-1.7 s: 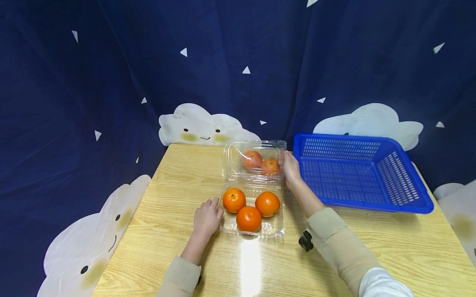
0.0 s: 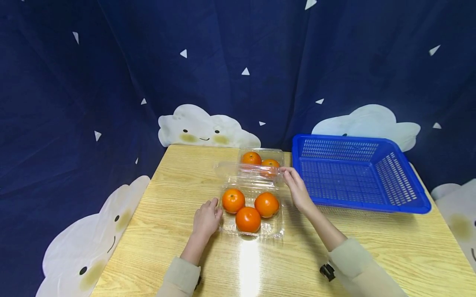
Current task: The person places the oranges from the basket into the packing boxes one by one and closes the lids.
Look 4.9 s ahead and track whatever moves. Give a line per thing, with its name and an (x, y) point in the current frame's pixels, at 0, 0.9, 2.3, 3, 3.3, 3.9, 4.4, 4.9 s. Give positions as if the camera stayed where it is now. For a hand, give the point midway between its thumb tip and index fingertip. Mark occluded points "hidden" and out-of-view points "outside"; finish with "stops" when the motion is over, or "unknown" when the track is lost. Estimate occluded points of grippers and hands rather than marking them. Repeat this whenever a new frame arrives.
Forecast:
left hand: (221, 205) (215, 199) (222, 207) (217, 215) (218, 222) (218, 225) (217, 224) (217, 218)
right hand: (285, 170) (282, 204) (280, 227) (283, 227) (282, 233) (283, 234) (283, 234) (284, 224)

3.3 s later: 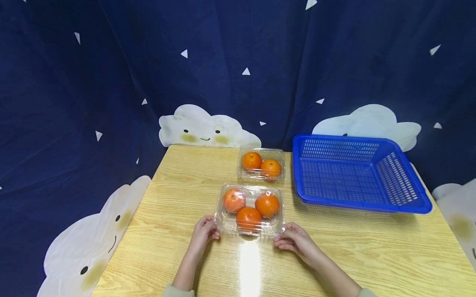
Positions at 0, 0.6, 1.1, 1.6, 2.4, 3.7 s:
left hand: (219, 222) (219, 225) (218, 224) (217, 218) (232, 219) (237, 212)
right hand: (283, 233) (283, 234) (283, 234) (285, 224) (267, 225) (270, 217)

